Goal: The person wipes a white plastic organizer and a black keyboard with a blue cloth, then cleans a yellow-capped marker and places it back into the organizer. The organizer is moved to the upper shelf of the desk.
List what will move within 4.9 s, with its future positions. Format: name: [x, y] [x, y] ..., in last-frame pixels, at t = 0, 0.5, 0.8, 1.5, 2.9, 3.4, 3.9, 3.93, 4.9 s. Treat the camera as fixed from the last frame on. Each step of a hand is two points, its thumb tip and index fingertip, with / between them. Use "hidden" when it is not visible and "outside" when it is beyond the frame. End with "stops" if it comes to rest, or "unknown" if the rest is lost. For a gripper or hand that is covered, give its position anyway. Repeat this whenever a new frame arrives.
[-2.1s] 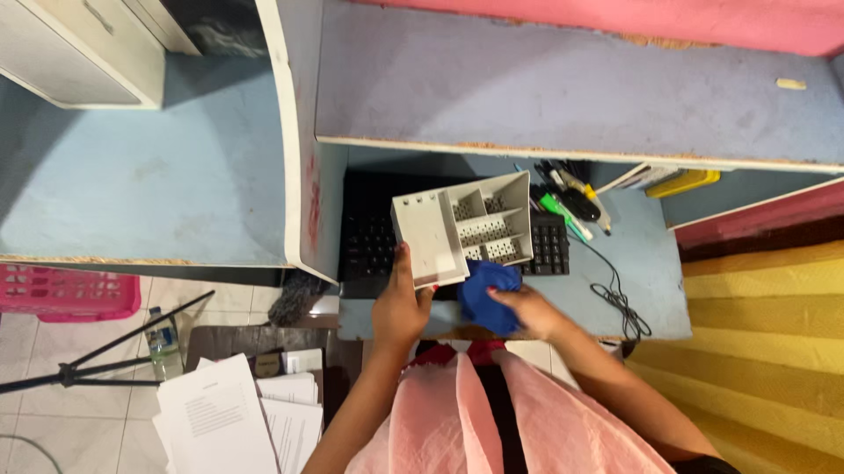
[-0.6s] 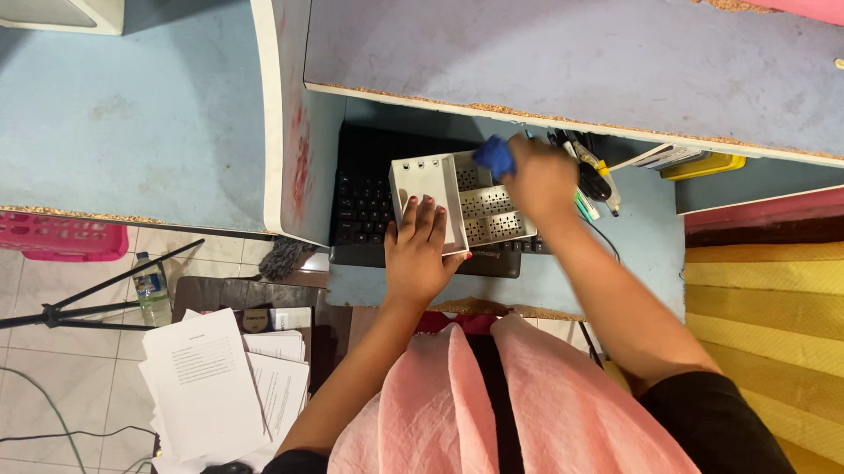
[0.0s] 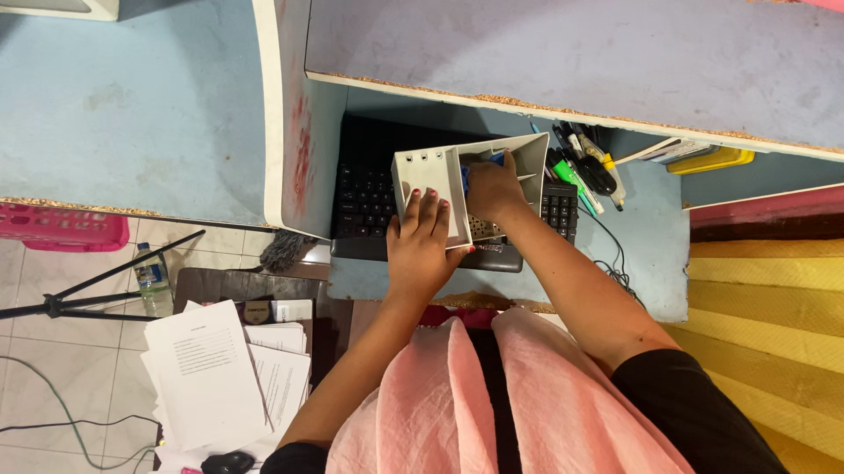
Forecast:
blue cloth: [483, 169] [568, 165] [521, 159] [503, 157] [551, 155] [511, 191] [500, 201] [497, 202] [487, 228]
right hand: [463, 191]/[470, 177] [572, 158]/[566, 152] [507, 168]/[521, 153] [476, 173]/[510, 171] [533, 165]/[558, 138] [492, 223]/[497, 184] [487, 225]/[499, 188] [484, 227]/[494, 190] [477, 260]/[472, 227]

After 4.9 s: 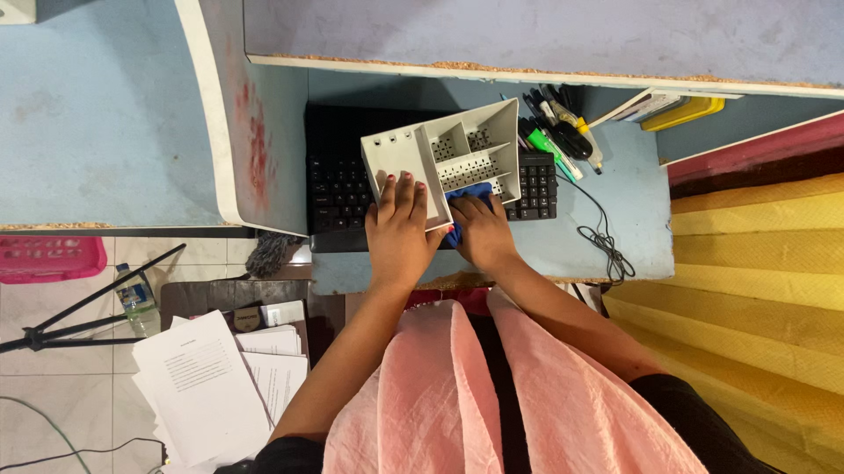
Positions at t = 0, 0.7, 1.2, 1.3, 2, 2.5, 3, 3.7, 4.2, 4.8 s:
blue cloth: [466, 205] [497, 200] [486, 169] [452, 189] [425, 187] [588, 134] [523, 181] [409, 123] [365, 137] [364, 175]
left hand: [447, 230]/[421, 187] [448, 231]/[421, 188] [445, 231]/[421, 188] [437, 236]/[421, 193] [447, 228]/[390, 177] [456, 215]/[394, 171] [460, 212]/[396, 163] [445, 228]/[380, 166] [426, 234]/[359, 180] [394, 228]/[348, 194]
right hand: [459, 239]/[450, 206] [498, 220]/[497, 195] [476, 194]/[480, 165] [458, 210]/[454, 178] [422, 223]/[404, 186] [581, 125]/[576, 115] [509, 187]/[503, 186] [393, 133]/[432, 146] [357, 155]/[372, 149] [368, 219]/[374, 207]

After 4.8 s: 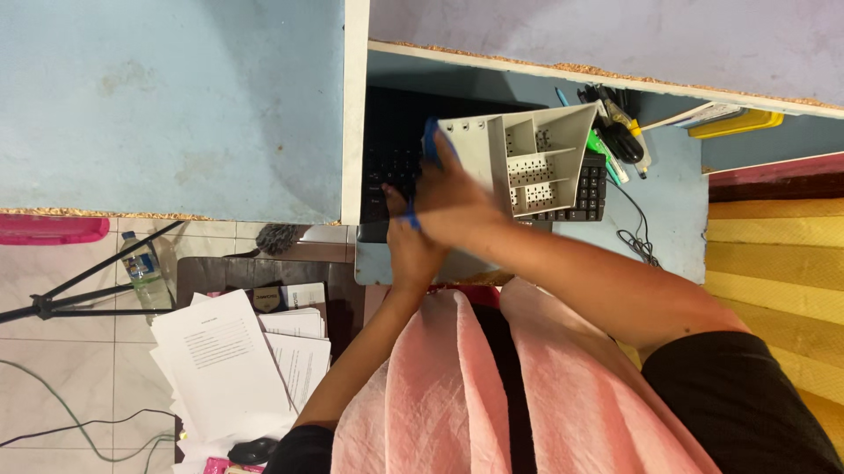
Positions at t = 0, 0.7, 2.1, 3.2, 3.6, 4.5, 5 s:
white plastic desk organizer: [510, 165] [510, 162] [548, 189] [556, 180] [559, 176] [561, 183] [556, 183]
blue cloth: [426, 165] [439, 190] [638, 216] [587, 263] [588, 252] [633, 232] [590, 227]
left hand: [448, 220]/[408, 182] [446, 228]/[416, 193] [522, 215]/[520, 198] [525, 205]/[530, 196] [532, 201]/[534, 192] [542, 208]/[530, 189] [535, 213]/[529, 198]
right hand: [428, 211]/[433, 198] [456, 232]/[433, 185] [638, 246]/[656, 198] [587, 292]/[591, 264] [590, 282]/[593, 256] [650, 238]/[623, 197] [596, 228]/[612, 215]

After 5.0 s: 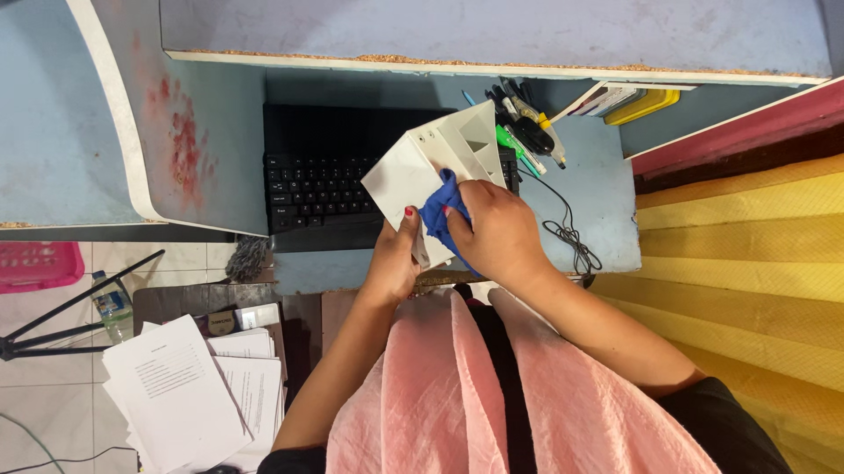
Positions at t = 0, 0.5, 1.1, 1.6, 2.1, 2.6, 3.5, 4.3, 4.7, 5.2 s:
white plastic desk organizer: [434, 179] [432, 181] [423, 182] [414, 171] [394, 185] [384, 173] [382, 171] [376, 172] [384, 174] [384, 172]
blue cloth: [446, 216] [451, 224] [506, 177] [408, 238] [490, 191] [424, 202] [399, 241] [428, 229] [428, 189] [434, 223]
left hand: [409, 209]/[418, 197] [407, 209]/[415, 196] [391, 206]/[397, 190] [382, 211]/[346, 183] [333, 206]/[324, 178] [323, 204]/[307, 164] [324, 204]/[310, 161] [337, 203]/[303, 159] [363, 247]/[343, 180] [363, 244]/[337, 187]
right hand: [451, 216]/[464, 202] [459, 212]/[465, 208] [518, 181]/[506, 164] [421, 265]/[408, 228] [490, 197]/[497, 177] [421, 226]/[421, 212] [406, 263]/[397, 237] [443, 222]/[432, 208] [420, 201]/[423, 191] [432, 228]/[437, 227]

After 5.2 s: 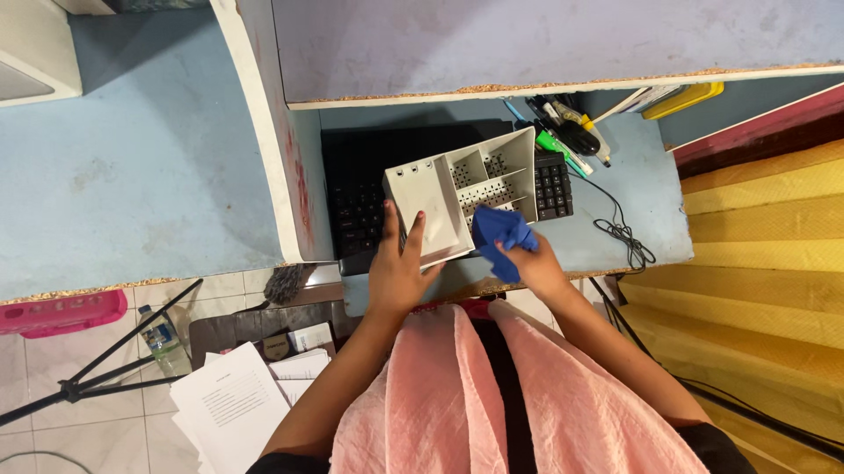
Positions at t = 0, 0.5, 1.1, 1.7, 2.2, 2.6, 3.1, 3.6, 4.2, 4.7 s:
blue cloth: [501, 238] [475, 242] [454, 231] [441, 232] [476, 196] [426, 183] [422, 181] [436, 222] [460, 245] [460, 231]
left hand: [441, 265]/[419, 213] [423, 262]/[415, 221] [428, 266]/[408, 218] [428, 269]/[408, 221] [423, 267]/[409, 222] stops
right hand: [499, 243]/[503, 242] [483, 266]/[471, 221] [453, 257]/[442, 224] [447, 246]/[448, 237] [478, 212]/[474, 190] [429, 194]/[428, 186] [418, 208]/[408, 175] [436, 253]/[424, 235] [463, 289]/[449, 251] [468, 259]/[458, 218]

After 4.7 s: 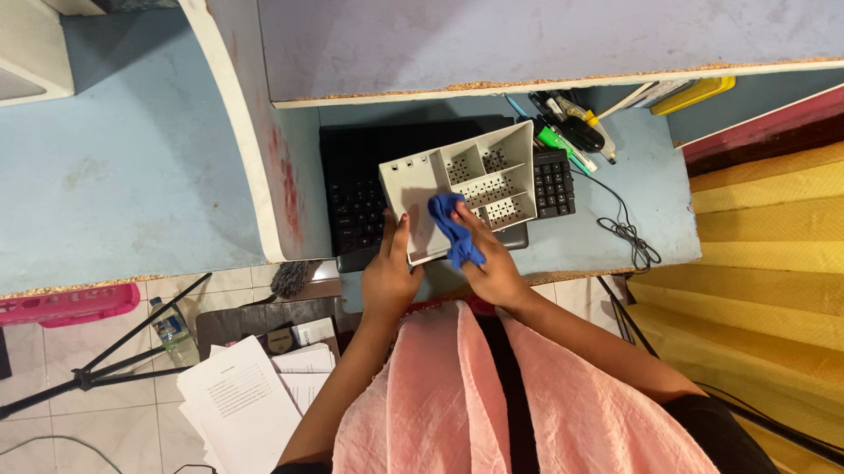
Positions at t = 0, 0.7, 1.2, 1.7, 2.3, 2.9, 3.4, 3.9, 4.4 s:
blue cloth: [455, 229] [470, 239] [476, 247] [442, 240] [496, 241] [479, 246] [561, 177] [498, 210] [501, 215]
left hand: [416, 263]/[403, 215] [418, 262]/[398, 214] [422, 259]/[401, 215] [419, 261]/[401, 214] [422, 259]/[401, 214] [422, 259]/[400, 214] [442, 267]/[403, 218] [436, 248]/[399, 218] [437, 245]/[395, 216]
right hand: [463, 257]/[452, 217] [472, 256]/[467, 230] [478, 241]/[474, 249] [442, 278]/[435, 246] [506, 260]/[499, 250] [476, 257]/[470, 252] [545, 198]/[546, 184] [508, 243]/[487, 210] [505, 238]/[493, 220]

